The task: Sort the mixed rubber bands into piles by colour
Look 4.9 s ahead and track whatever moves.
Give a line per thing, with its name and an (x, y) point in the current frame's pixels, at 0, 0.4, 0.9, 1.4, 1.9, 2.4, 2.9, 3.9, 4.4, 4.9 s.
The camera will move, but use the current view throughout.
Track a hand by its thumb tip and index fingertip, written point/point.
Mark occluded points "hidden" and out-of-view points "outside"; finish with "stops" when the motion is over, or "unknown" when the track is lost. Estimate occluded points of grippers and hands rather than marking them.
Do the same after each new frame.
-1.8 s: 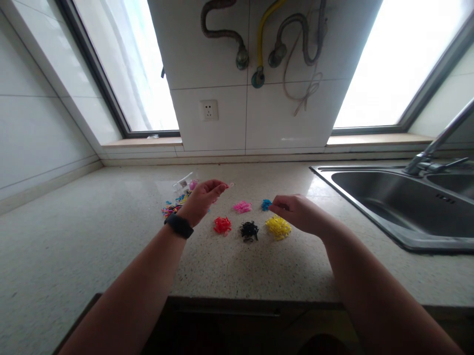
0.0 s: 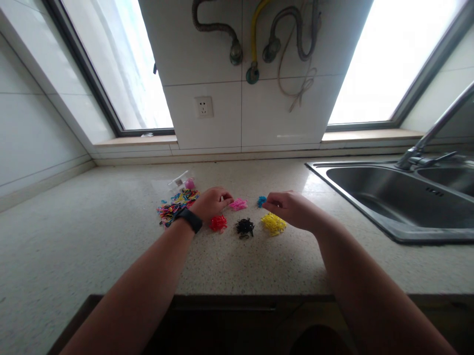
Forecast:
pink rubber band: hidden hidden (209, 198) (209, 198) (211, 201) (229, 191) (265, 175) (262, 186) (262, 187) (261, 191)
left hand: (234, 201)/(234, 203) (235, 201)/(236, 203) (192, 172)/(198, 175) (191, 173)/(198, 178) (193, 174)/(200, 178) (199, 177)/(204, 182) (209, 183)/(212, 189) stops
right hand: (263, 206)/(271, 212) (262, 206)/(271, 213) (258, 204)/(261, 209) (223, 193)/(223, 193) (211, 200)/(213, 194) (232, 192)/(234, 193) (264, 179)/(264, 181) (262, 189)/(260, 193) (261, 191)/(261, 194) (258, 194)/(261, 196)

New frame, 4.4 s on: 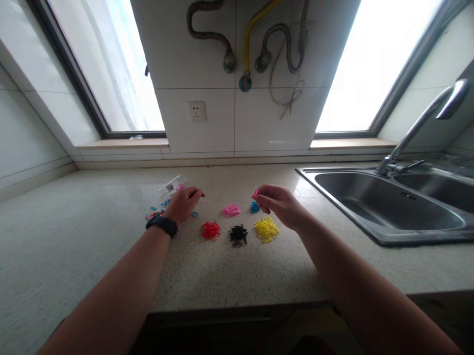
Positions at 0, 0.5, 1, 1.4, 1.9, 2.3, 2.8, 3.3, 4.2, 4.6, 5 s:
pink rubber band: (256, 193) (254, 197) (253, 198) (250, 202) (251, 195) (258, 185) (251, 193) (236, 208) hidden hidden hidden
pink rubber band: hidden hidden hidden hidden hidden hidden hidden hidden (201, 202) (203, 202) (217, 189)
left hand: (202, 192)/(204, 198) (201, 192)/(204, 197) (202, 191)/(204, 197) (202, 193)/(204, 198) (203, 193)/(205, 198) (204, 193)/(205, 199) (204, 194)/(205, 199) (204, 193)/(205, 198) (202, 201)/(201, 201) (204, 201)/(203, 202) (215, 192)/(215, 194)
right hand: (255, 197)/(255, 200) (251, 200)/(254, 202) (252, 199)/(254, 201) (253, 206)/(249, 205) (251, 199)/(250, 199) (257, 189)/(256, 192) (250, 196)/(250, 198) (240, 207)/(239, 208) (245, 201)/(246, 206) (249, 199)/(249, 204) (251, 200)/(251, 205)

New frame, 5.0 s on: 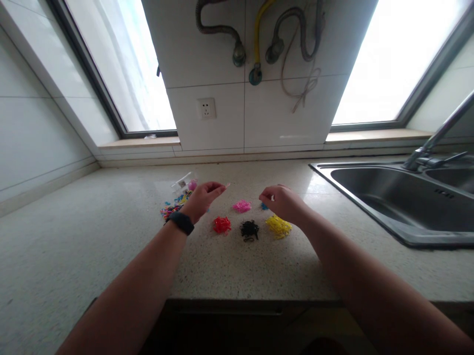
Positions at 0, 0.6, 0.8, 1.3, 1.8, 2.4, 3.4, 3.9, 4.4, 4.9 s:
pink rubber band: (227, 185) (225, 179) (227, 182) (226, 185) (240, 200) (242, 194) (235, 203) hidden hidden hidden
left hand: (225, 188)/(226, 191) (223, 184)/(225, 186) (224, 185)/(225, 188) (224, 188)/(224, 194) (239, 200)/(239, 201) (238, 198)/(237, 199) (234, 203)/(235, 202) (214, 189)/(215, 189) (199, 190)/(200, 190) (201, 197)/(203, 196)

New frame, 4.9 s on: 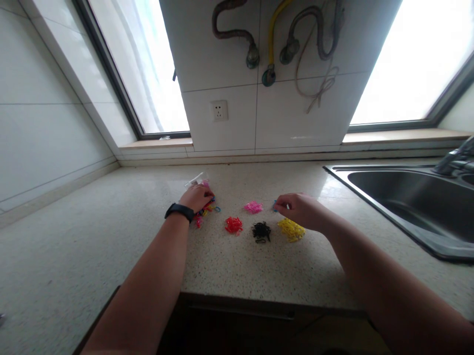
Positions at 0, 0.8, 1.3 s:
blue rubber band: hidden (214, 193) (228, 188)
left hand: (212, 197)/(214, 196) (213, 192)/(215, 194) (231, 188)/(231, 191)

